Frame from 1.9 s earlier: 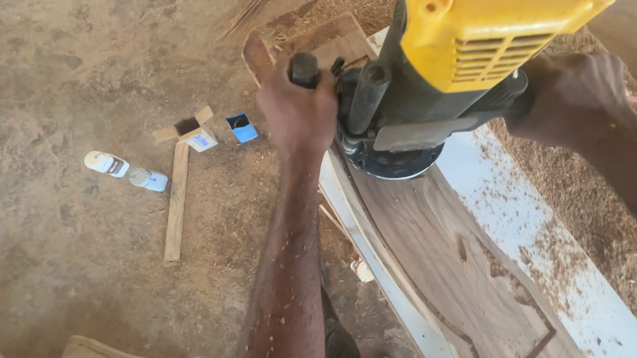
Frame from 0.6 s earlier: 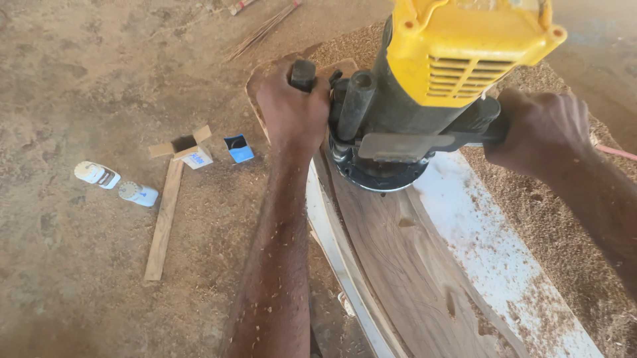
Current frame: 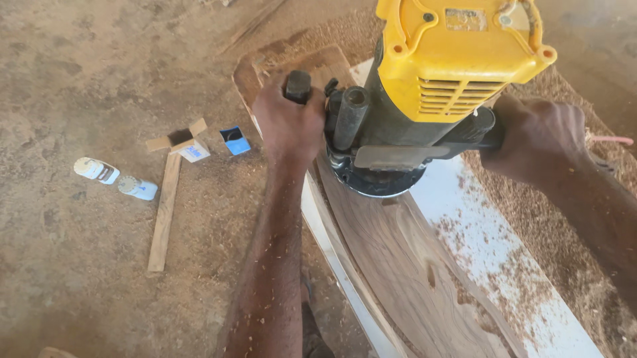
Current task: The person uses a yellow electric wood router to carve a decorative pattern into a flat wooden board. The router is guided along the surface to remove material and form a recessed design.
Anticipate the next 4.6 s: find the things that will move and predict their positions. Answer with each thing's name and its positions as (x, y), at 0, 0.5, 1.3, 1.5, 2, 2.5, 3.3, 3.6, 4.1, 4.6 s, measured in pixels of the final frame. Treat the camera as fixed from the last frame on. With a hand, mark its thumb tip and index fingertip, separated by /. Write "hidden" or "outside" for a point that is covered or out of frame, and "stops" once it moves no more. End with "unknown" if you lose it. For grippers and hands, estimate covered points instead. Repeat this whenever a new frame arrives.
yellow and black wood router: (411, 108) (403, 100) (370, 68) (365, 59) (384, 71) (389, 80) (404, 81) (410, 99) (407, 95) (382, 80)
left hand: (310, 95)/(302, 97) (307, 82)/(303, 92) (280, 57)/(273, 62) (275, 51)/(270, 56) (290, 62)/(285, 68) (302, 67)/(291, 74) (309, 68)/(304, 71) (313, 85)/(307, 86) (312, 82)/(308, 92) (302, 70)/(294, 77)
right hand: (490, 137)/(495, 123) (486, 121)/(494, 115) (456, 108)/(464, 93) (451, 101)/(457, 87) (465, 108)/(473, 100) (472, 122)/(483, 108) (489, 120)/(496, 114) (489, 136)/(503, 129) (484, 131)/(495, 122) (471, 116)/(479, 107)

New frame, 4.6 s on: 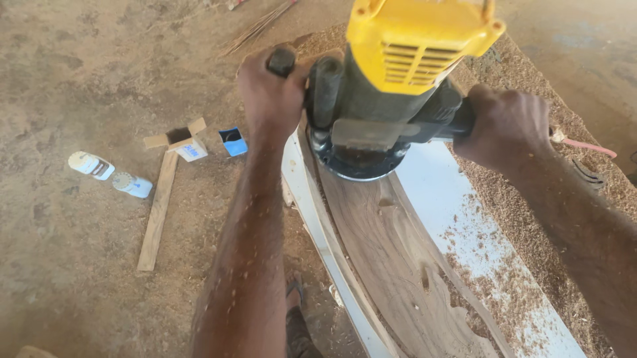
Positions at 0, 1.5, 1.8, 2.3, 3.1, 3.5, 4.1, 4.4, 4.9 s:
yellow and black wood router: (380, 86) (400, 97) (387, 61) (373, 47) (393, 69) (384, 53) (370, 43) (378, 64) (368, 44)
left hand: (299, 71)/(291, 77) (307, 74)/(305, 73) (295, 44)/(290, 43) (289, 30)/(284, 31) (307, 49)/(300, 53) (301, 38)/(298, 45) (298, 24)/(292, 27) (298, 43)/(293, 47) (292, 29)/(288, 37)
right hand: (467, 127)/(475, 118) (472, 141)/(487, 137) (462, 113)/(475, 110) (455, 97)/(463, 95) (472, 114)/(483, 114) (462, 103)/(474, 100) (448, 104)/(460, 92) (455, 118)/(470, 110) (449, 107)/(457, 95)

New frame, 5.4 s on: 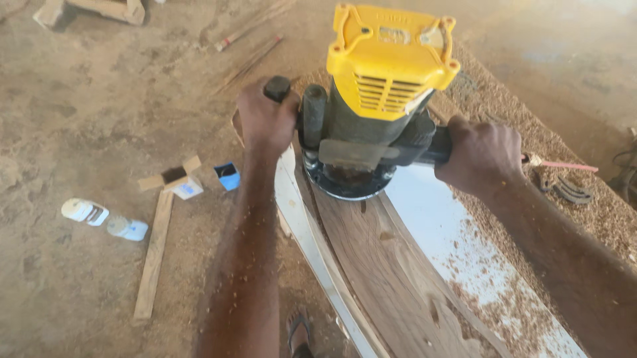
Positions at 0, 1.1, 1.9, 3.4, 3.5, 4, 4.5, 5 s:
yellow and black wood router: (362, 108) (370, 90) (369, 94) (366, 102) (365, 103) (364, 107) (364, 112) (366, 118)
left hand: (292, 94)/(286, 92) (294, 69)/(289, 73) (286, 77)/(282, 82) (278, 85)/(275, 90) (276, 85)/(274, 90) (273, 90)/(270, 90) (273, 97)/(270, 97) (273, 102)/(271, 105)
right hand: (447, 152)/(457, 141) (446, 133)/(458, 128) (447, 129)/(456, 122) (446, 126)/(453, 123) (446, 126)/(453, 124) (443, 128)/(450, 122) (443, 128)/(449, 125) (442, 140)/(446, 125)

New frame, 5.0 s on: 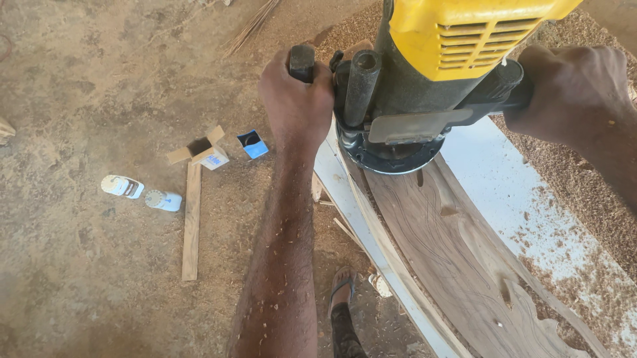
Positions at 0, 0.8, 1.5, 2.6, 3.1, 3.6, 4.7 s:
yellow and black wood router: (427, 78) (431, 92) (441, 103) (456, 125) (462, 135) (467, 144) (480, 165)
left hand: (318, 66)/(315, 70) (321, 81)/(318, 86) (330, 91)/(327, 99) (340, 110)/(336, 115) (344, 120)/(343, 125) (348, 125)/(347, 131) (354, 147)/(352, 149)
right hand: (516, 98)/(524, 78) (519, 109)/(526, 90) (525, 119)/(534, 100) (547, 133)/(551, 118) (545, 145)/(561, 131) (556, 151)/(571, 139) (554, 162)/(565, 154)

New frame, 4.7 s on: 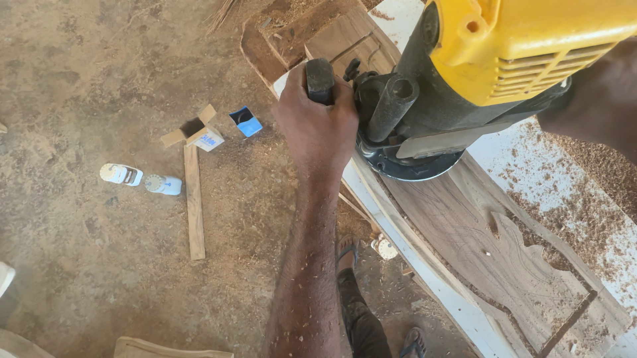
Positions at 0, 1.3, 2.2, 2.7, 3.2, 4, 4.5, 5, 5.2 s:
yellow and black wood router: (465, 94) (458, 87) (436, 53) (448, 80) (453, 96) (458, 99) (454, 95) (442, 87) (438, 80)
left hand: (336, 80)/(335, 83) (333, 82)/(331, 85) (331, 50)/(324, 53) (336, 70)/(329, 72) (334, 86)/(328, 89) (336, 92)/(333, 101) (334, 94)/(332, 105) (326, 89)/(326, 102) (322, 83)/(323, 96)
right hand: (541, 90)/(553, 81) (545, 85)/(550, 56) (536, 61)/(540, 53) (553, 72)/(558, 73) (557, 91)/(566, 95) (554, 82)/(571, 69) (555, 93)/(564, 78) (538, 80)/(539, 56) (535, 70)/(538, 47)

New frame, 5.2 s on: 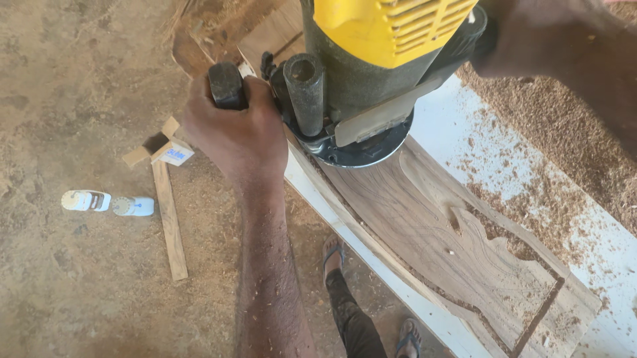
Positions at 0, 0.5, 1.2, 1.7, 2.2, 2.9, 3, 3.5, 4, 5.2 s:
yellow and black wood router: (379, 67) (357, 2) outside outside outside outside outside outside outside outside
left hand: (243, 83)/(245, 98) (233, 13)/(230, 20) outside outside outside outside outside outside outside outside
right hand: (485, 46)/(485, 20) outside outside (476, 6)/outside outside (478, 10)/outside (488, 16)/outside (467, 2)/outside outside outside

